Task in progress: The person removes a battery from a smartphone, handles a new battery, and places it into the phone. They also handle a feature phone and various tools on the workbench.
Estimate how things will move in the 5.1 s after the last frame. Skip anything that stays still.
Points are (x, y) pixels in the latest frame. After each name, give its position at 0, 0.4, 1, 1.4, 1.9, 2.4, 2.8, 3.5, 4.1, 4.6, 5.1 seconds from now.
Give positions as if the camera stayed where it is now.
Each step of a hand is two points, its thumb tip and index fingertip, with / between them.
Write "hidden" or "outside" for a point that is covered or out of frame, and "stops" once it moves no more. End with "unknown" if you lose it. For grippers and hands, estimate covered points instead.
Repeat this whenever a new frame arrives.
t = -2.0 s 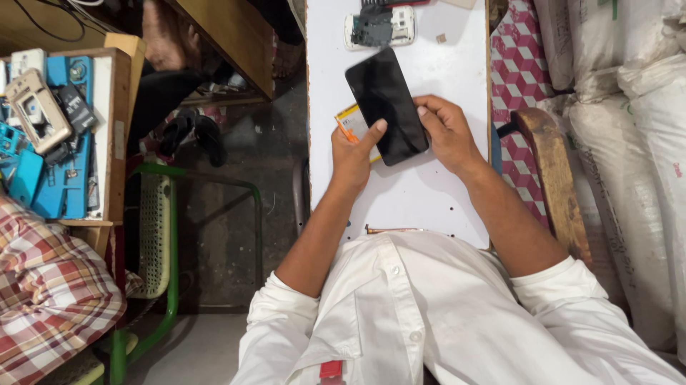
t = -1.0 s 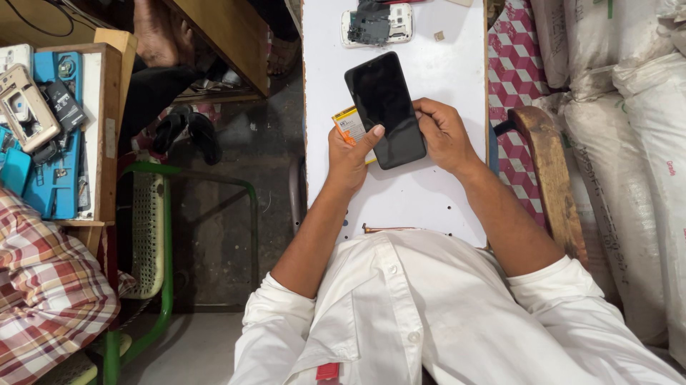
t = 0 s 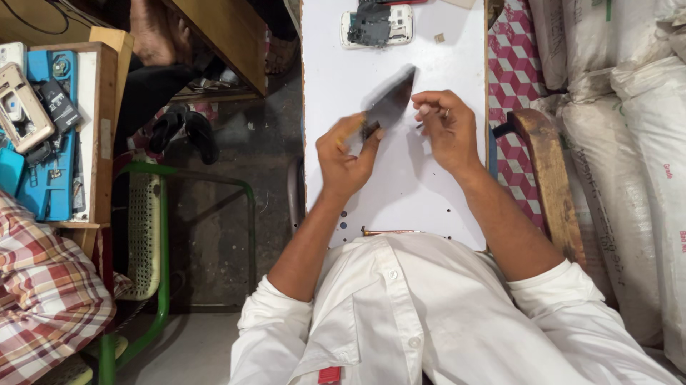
black smartphone with open back: (388, 104) (404, 152) (417, 153) (415, 150) (420, 154) (420, 145) (405, 117) (398, 129) (388, 147) (375, 140) (377, 147)
silver battery with yellow edges: (359, 126) (386, 163) (399, 167) (400, 171) (400, 176) (401, 171) (399, 150) (407, 165) (412, 166) (409, 147) (414, 152)
left hand: (381, 132)/(376, 123) (388, 161)/(399, 151) (388, 173)/(405, 151) (385, 184)/(404, 151) (407, 202)/(397, 155) (404, 195)/(391, 148) (409, 170)/(381, 132) (405, 159)/(380, 111) (403, 164)/(394, 138) (397, 150)/(381, 126) (400, 161)/(381, 133)
right hand: (424, 107)/(415, 102) (417, 144)/(403, 103) (411, 155)/(397, 113) (411, 158)/(397, 121) (410, 158)/(387, 134) (424, 131)/(392, 94) (442, 133)/(432, 91) (416, 150)/(430, 84) (416, 148)/(405, 96) (416, 145)/(417, 130) (423, 146)/(420, 133)

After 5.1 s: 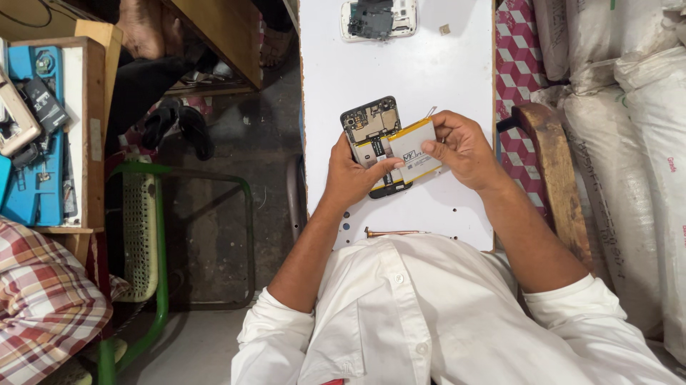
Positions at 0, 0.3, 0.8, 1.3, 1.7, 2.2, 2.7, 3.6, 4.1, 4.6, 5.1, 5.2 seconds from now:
left hand: (400, 161)/(380, 132) (396, 153)/(378, 130) (394, 143)/(372, 117) (395, 144)/(372, 116) (395, 145)/(373, 117) (395, 144)/(373, 117) (396, 144)/(371, 118) (395, 144)/(371, 118) (395, 145)/(371, 117) (395, 146)/(371, 118) (394, 147)/(344, 94) (388, 146)/(335, 95)
right hand: (423, 145)/(420, 131) (419, 142)/(419, 129) (412, 141)/(412, 108) (410, 142)/(410, 104) (411, 142)/(410, 105) (411, 142)/(410, 105) (411, 142)/(410, 105) (411, 142)/(410, 105) (411, 143)/(410, 106) (411, 141)/(411, 104) (434, 123)/(432, 97) (445, 118)/(446, 94)

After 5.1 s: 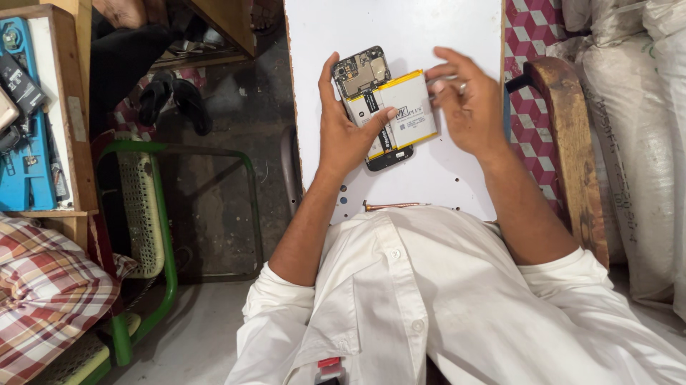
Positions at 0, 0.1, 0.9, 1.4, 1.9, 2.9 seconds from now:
black smartphone with open back: (373, 108) (368, 106) (355, 104) (365, 107) (371, 111) (373, 115)
silver battery with yellow edges: (408, 110) (405, 106) (387, 90) (386, 95) (390, 100) (391, 96)
left hand: (393, 111)/(336, 53) (387, 109)/(328, 54) (371, 97)/(297, 66) (379, 102)/(293, 75) (369, 116)/(315, 80) (354, 138)/(330, 102)
right hand: (437, 82)/(435, 52) (449, 76)/(450, 47) (416, 123)/(430, 73) (378, 162)/(402, 70) (384, 160)/(404, 73) (386, 154)/(405, 79)

